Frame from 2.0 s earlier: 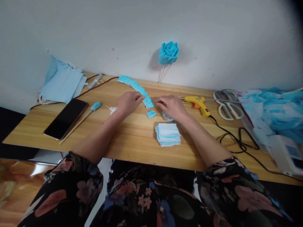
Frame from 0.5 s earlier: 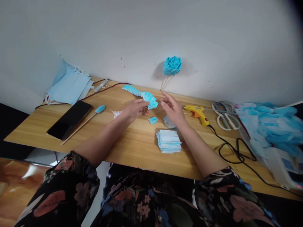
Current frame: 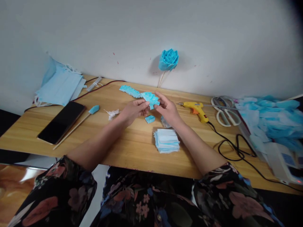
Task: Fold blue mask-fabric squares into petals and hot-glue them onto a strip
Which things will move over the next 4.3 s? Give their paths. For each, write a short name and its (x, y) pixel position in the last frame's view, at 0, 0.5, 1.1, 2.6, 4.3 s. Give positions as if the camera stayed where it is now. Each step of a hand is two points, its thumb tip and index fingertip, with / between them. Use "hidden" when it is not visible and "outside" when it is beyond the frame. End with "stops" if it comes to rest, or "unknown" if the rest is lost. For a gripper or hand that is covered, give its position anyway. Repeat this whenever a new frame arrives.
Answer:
strip of blue fabric petals: (143, 95) (142, 94) (143, 97) (143, 92) (152, 96)
left hand: (153, 102)/(149, 107) (149, 106)/(148, 105) (143, 93)/(146, 101) (130, 89)/(130, 92) (139, 83)/(137, 81)
right hand: (153, 106)/(153, 92) (156, 101)/(152, 93) (154, 103)/(153, 92) (168, 96)/(167, 91) (166, 97)/(163, 95)

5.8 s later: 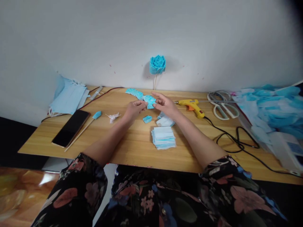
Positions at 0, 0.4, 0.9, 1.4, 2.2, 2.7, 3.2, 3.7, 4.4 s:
yellow hot glue gun: (193, 105) (193, 105) (193, 105) (193, 105) (202, 80) (179, 100) (169, 108) stops
right hand: (152, 106)/(150, 93) (155, 101)/(152, 93) (166, 92)/(163, 89) (205, 98)/(204, 102) (195, 95)/(201, 87) (171, 107)/(171, 107) (165, 113)/(163, 113) (164, 113)/(161, 111) (165, 113)/(165, 112)

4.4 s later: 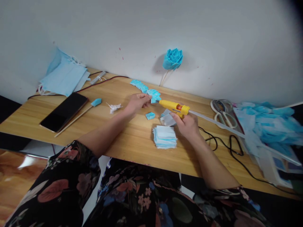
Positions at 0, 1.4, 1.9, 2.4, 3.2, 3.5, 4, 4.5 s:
yellow hot glue gun: (176, 107) (181, 105) (181, 105) (179, 105) (184, 103) (186, 102) (186, 103) (177, 106)
right hand: (171, 112)/(170, 112) (175, 110)/(177, 117) (175, 110)/(177, 117) (173, 111)/(173, 115) (176, 108)/(174, 108) (187, 102)/(177, 104) (189, 103)/(176, 107) (177, 109)/(171, 116)

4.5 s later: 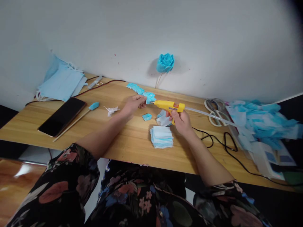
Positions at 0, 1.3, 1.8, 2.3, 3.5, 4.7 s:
yellow hot glue gun: (171, 106) (172, 106) (173, 106) (173, 106) (186, 104) (184, 105)
single folded blue petal: (147, 117) (147, 117) (147, 117) (147, 117) (147, 117) (153, 112)
right hand: (172, 110)/(167, 116) (171, 111)/(168, 117) (172, 111)/(169, 117) (172, 110)/(168, 113) (188, 99)/(184, 108) (158, 111)/(157, 111)

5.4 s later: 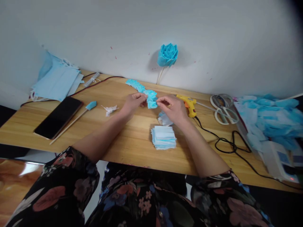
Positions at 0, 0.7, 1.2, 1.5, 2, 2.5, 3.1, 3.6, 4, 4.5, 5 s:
left hand: (149, 95)/(147, 100) (149, 95)/(147, 101) (153, 95)/(149, 100) (154, 99)/(150, 100) (151, 97)/(147, 97) (152, 98)/(148, 97) (150, 96)/(147, 99) (153, 97)/(149, 100) (156, 106)/(153, 106) (116, 101)/(112, 104) unknown
right hand: (158, 103)/(155, 104) (159, 102)/(156, 102) (159, 102)/(156, 103) (159, 102)/(155, 103) (158, 97)/(161, 88) (153, 102)/(153, 90) (153, 101)/(154, 90) (154, 101)/(154, 91) (158, 98)/(158, 89) (160, 99)/(159, 90) (159, 100)/(158, 92)

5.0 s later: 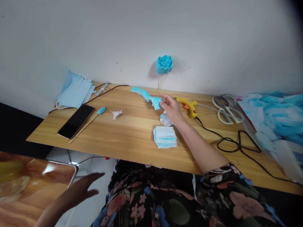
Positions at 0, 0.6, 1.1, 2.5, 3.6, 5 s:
strip of blue fabric petals: (147, 96) (148, 98) (149, 96) (147, 96) (148, 96) (140, 89)
right hand: (160, 103)/(159, 96) (157, 104)/(157, 96) (158, 103)/(158, 97) (156, 106)/(155, 109) (156, 106)/(156, 109) (161, 102)/(158, 98)

